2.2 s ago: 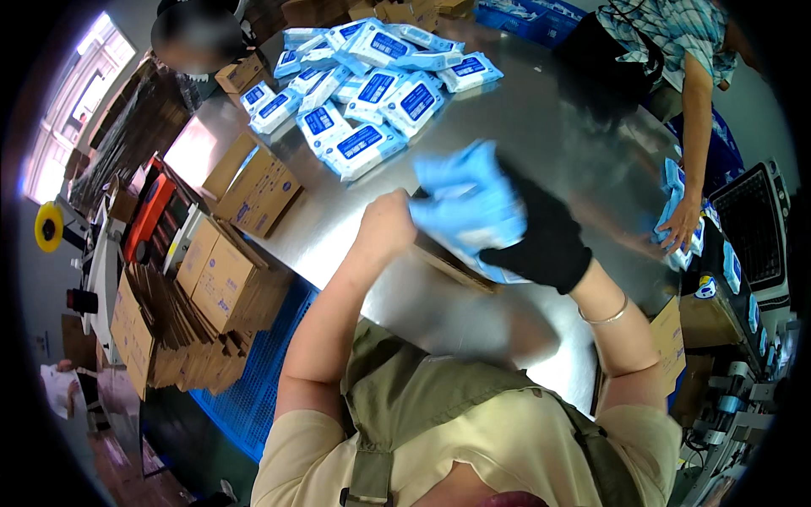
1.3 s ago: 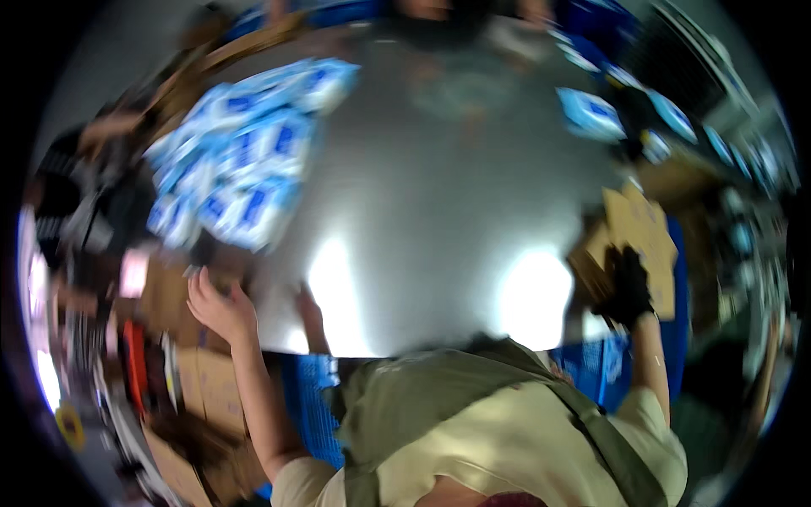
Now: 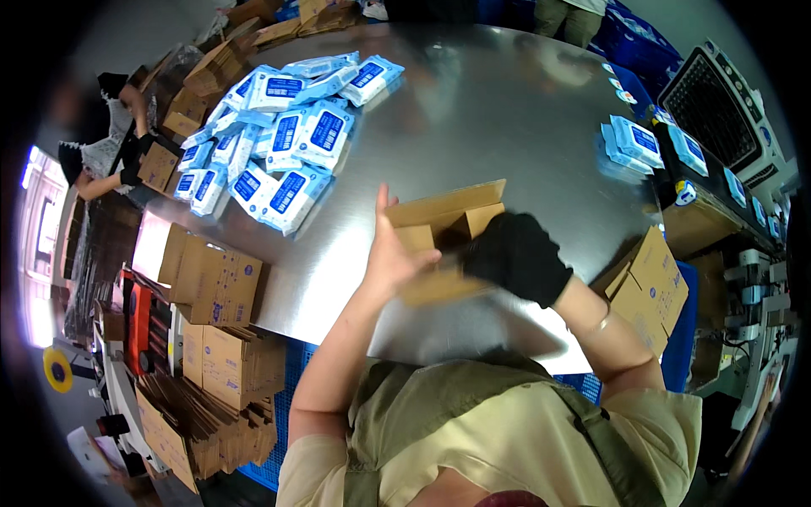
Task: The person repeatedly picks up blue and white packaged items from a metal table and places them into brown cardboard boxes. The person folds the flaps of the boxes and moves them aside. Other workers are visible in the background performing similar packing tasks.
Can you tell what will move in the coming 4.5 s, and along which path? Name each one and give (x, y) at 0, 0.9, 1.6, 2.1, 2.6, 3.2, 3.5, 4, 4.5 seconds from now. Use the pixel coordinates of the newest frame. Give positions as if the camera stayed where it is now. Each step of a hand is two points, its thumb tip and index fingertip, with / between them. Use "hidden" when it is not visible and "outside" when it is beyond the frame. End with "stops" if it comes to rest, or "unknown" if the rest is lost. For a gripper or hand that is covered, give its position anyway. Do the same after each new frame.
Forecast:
brown cardboard box: (446, 241) (397, 279) (407, 271) (424, 257) (407, 254) (231, 266) (226, 271) stops
stack of blue wipe packs: (631, 143) (631, 143) (496, 186) (463, 128) (369, 246) (217, 247) (215, 251) (213, 259) (210, 269)
blue and white wipe pack: hidden (634, 149) (484, 212) (482, 198) stops
brown cardboard box: (649, 294) (649, 294) (649, 294) (649, 294) (648, 292) (648, 290) (643, 299) (580, 230) (432, 260)
left hand: (432, 254)/(390, 189) (349, 251)/(343, 235) (360, 253)/(352, 244) (368, 240)/(359, 235) (412, 289)/(396, 251) (229, 281)/(210, 265) (532, 285)/(533, 241) (466, 222)/(471, 203) (361, 266)/(345, 232)
right hand: (473, 266)/(481, 241) (512, 138)/(521, 94) (505, 210)/(495, 162) (467, 132)/(465, 83) (398, 278)/(391, 247) (601, 346)/(622, 289) (646, 333)/(670, 327) (629, 270)/(673, 248) (475, 205)/(471, 184)

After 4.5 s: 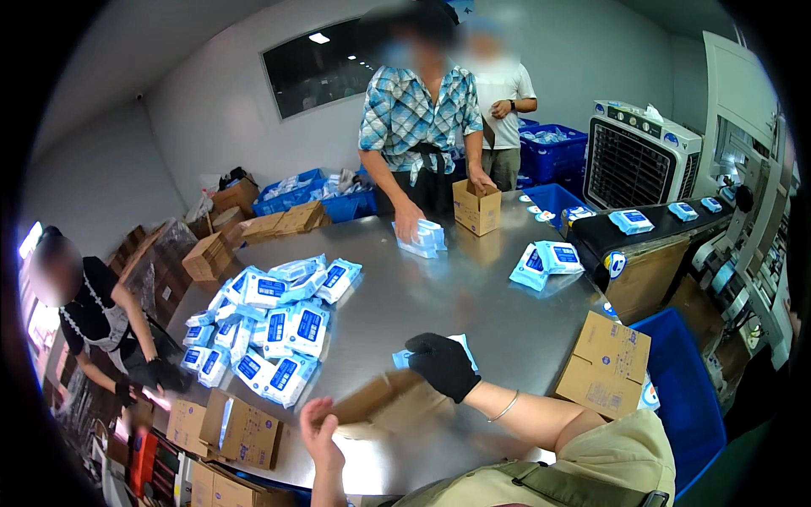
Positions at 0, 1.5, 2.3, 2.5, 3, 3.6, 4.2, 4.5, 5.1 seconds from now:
blue and white wipe pack: (431, 355) (431, 355) (431, 355) (431, 355) (362, 383) (345, 440) hidden hidden hidden
brown cardboard box: (387, 406) (343, 456) (352, 437) (329, 447) (325, 434) (318, 439) (224, 443) (197, 428) (197, 428)
blue and white wipe pack: hidden (568, 243) (438, 314) (394, 387) (351, 367) (338, 424) hidden hidden hidden
brown cardboard box: (606, 364) (606, 364) (606, 364) (606, 364) hidden hidden (608, 362) (599, 370) (383, 413)
left hand: (341, 422)/(326, 400) (299, 455)/(298, 442) (308, 440)/(302, 433) (289, 447)/(285, 441) (295, 444)/(293, 441) (314, 441)/(300, 425) (222, 460)/(212, 457) (230, 406)/(213, 388) (343, 408)/(314, 392)
right hand: (414, 364)/(408, 350) (581, 252)/(568, 229) (454, 336)/(440, 305) (419, 398)/(391, 376) (384, 385)/(355, 353) (372, 436)/(345, 418) (574, 414)/(572, 366) (579, 404)/(568, 379) (429, 364)/(422, 364)

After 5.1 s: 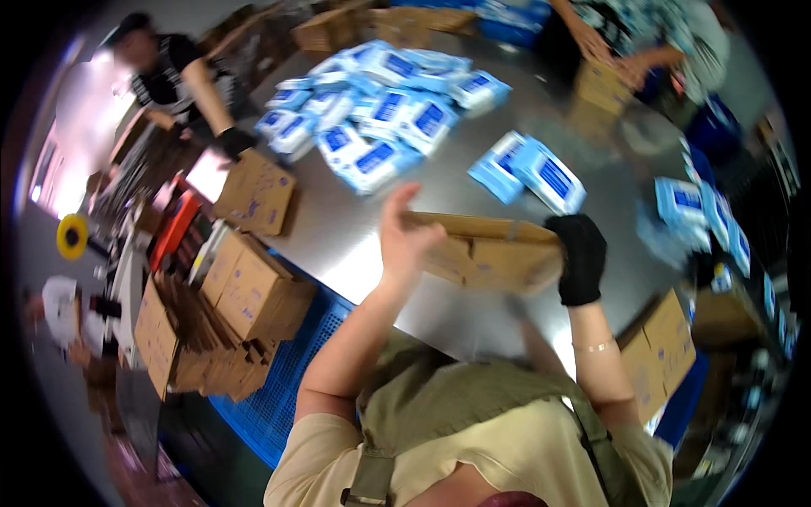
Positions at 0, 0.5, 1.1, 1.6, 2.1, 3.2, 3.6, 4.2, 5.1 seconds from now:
blue and white wipe pack: (503, 165) (503, 165) (503, 165) (503, 165) (538, 272) (449, 257) hidden hidden hidden
blue and white wipe pack: (549, 175) (549, 175) (549, 175) (510, 133) (555, 260) (461, 237) hidden hidden hidden
brown cardboard box: (488, 251) (503, 236) (437, 243) (447, 253) (451, 249) (444, 240) (287, 190) (304, 187) (304, 187)
brown cardboard box: (659, 352) (659, 352) (659, 352) (659, 352) (659, 352) (658, 352) (658, 352) (652, 357) (519, 253)
left hand: (449, 222)/(421, 188) (497, 265)/(483, 216) (396, 217)/(380, 190) (398, 232)/(401, 219) (400, 229)/(407, 215) (438, 281)/(425, 264) (271, 202)/(255, 185) (597, 370)/(613, 327) (463, 246)/(446, 175)
right hand: (563, 230)/(554, 224) (522, 251)/(533, 235) (476, 251)/(473, 228) (524, 145)/(512, 112) (546, 287)/(538, 257) (495, 249)/(474, 206) (607, 388)/(647, 353) (635, 401)/(652, 406) (532, 215)/(530, 213)

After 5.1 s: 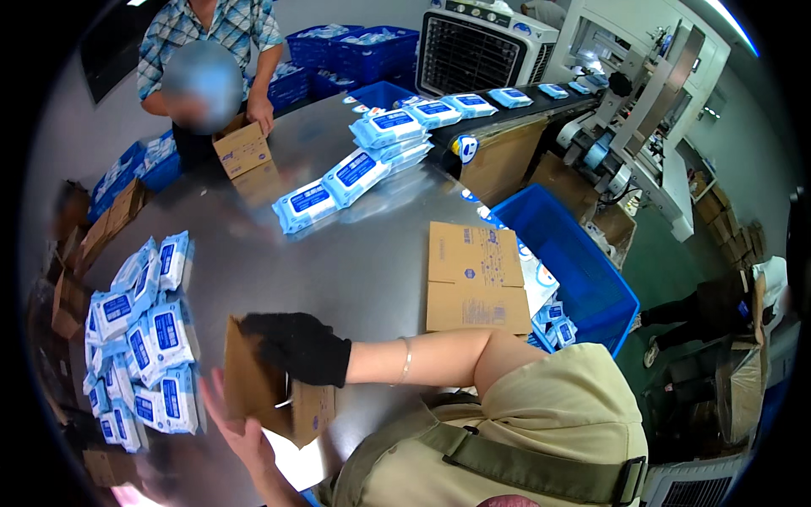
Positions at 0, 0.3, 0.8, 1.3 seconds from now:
brown cardboard box: (279, 387) (271, 372) (250, 400) (262, 413)
left hand: (256, 418)/(199, 380) (259, 402)/(210, 390) (239, 433)/(227, 423) (232, 421)/(222, 417)
right hand: (258, 348)/(258, 345) (280, 360)/(279, 356) (271, 382)/(248, 362) (322, 205)/(303, 163)

